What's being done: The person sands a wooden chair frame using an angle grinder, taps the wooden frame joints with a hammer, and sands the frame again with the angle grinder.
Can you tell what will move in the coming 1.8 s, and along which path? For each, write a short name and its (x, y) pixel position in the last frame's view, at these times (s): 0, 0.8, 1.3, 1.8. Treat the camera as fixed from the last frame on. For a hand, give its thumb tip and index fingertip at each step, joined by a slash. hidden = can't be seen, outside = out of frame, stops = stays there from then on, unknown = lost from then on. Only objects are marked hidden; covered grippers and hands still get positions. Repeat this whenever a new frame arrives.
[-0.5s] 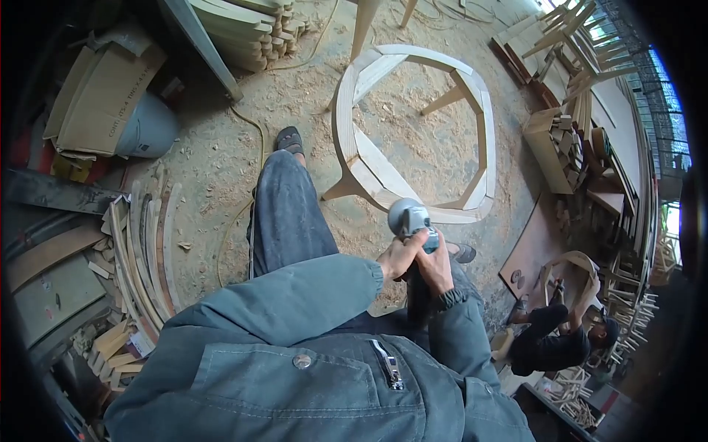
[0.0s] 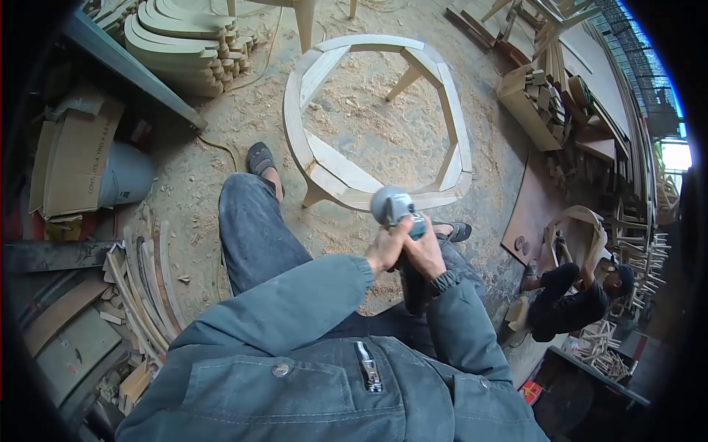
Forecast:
gray and teal angle grinder: (397, 212) (377, 212) (407, 209) (375, 194)
left hand: (407, 217)/(413, 218) (390, 214)/(393, 219) (421, 215)/(410, 220) (386, 198)/(385, 195)
right hand: (395, 230)/(412, 213) (379, 228)/(398, 211) (407, 222)/(415, 213) (375, 211)/(387, 195)

